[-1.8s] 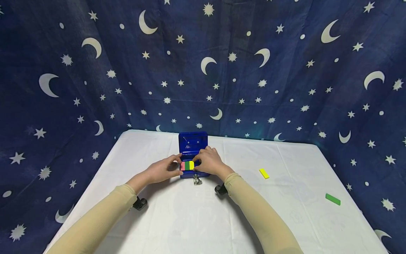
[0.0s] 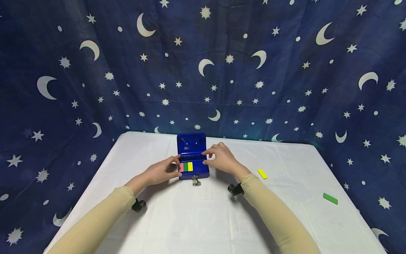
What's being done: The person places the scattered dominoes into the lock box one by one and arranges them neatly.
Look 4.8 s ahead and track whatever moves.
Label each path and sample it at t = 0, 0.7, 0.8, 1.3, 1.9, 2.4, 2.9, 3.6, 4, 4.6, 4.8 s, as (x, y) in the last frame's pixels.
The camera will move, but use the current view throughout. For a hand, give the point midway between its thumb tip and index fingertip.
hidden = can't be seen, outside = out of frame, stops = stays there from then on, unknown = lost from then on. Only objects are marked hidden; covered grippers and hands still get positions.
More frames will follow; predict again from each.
right hand: (204, 159) (230, 160) (234, 161) (250, 164) (263, 170) (265, 175) stops

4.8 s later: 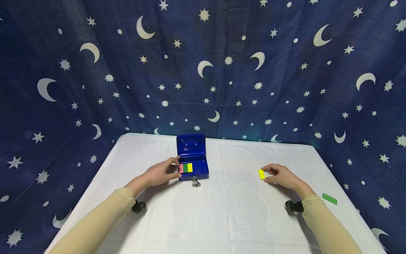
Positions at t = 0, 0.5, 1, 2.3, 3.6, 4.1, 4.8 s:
yellow domino: (261, 174) (261, 174) (261, 174) (260, 173) (240, 164) (229, 163) (217, 162)
right hand: (265, 175) (265, 176) (265, 175) (263, 175) (243, 166) (232, 164) (219, 163)

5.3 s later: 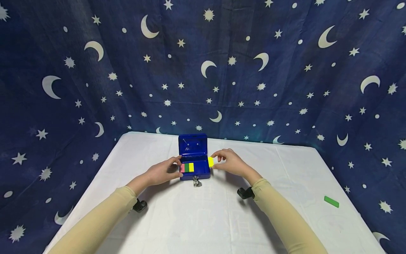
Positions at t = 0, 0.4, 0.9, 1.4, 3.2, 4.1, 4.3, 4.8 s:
yellow domino: (211, 162) (207, 162) (201, 162) (199, 164) (196, 167) stops
right hand: (213, 163) (209, 163) (204, 164) (201, 165) (198, 168) (198, 168) (198, 166) (200, 164)

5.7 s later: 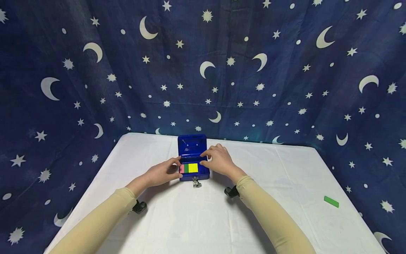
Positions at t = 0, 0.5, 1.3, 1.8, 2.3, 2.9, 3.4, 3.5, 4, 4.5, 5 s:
right hand: (202, 161) (209, 158) (233, 160) (250, 163) (273, 168) (302, 180) (321, 191) (323, 193) (331, 200) (339, 206) (335, 205)

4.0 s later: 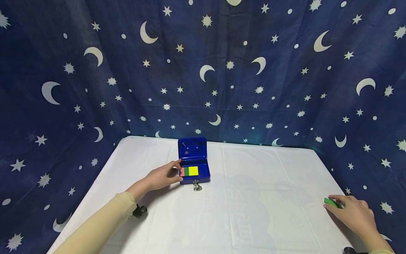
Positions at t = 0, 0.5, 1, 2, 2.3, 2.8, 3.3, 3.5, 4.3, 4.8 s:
green domino: (331, 203) (332, 203) (328, 202) (320, 199) (315, 197) stops
right hand: (331, 202) (339, 208) (335, 207) (328, 204) (323, 200) stops

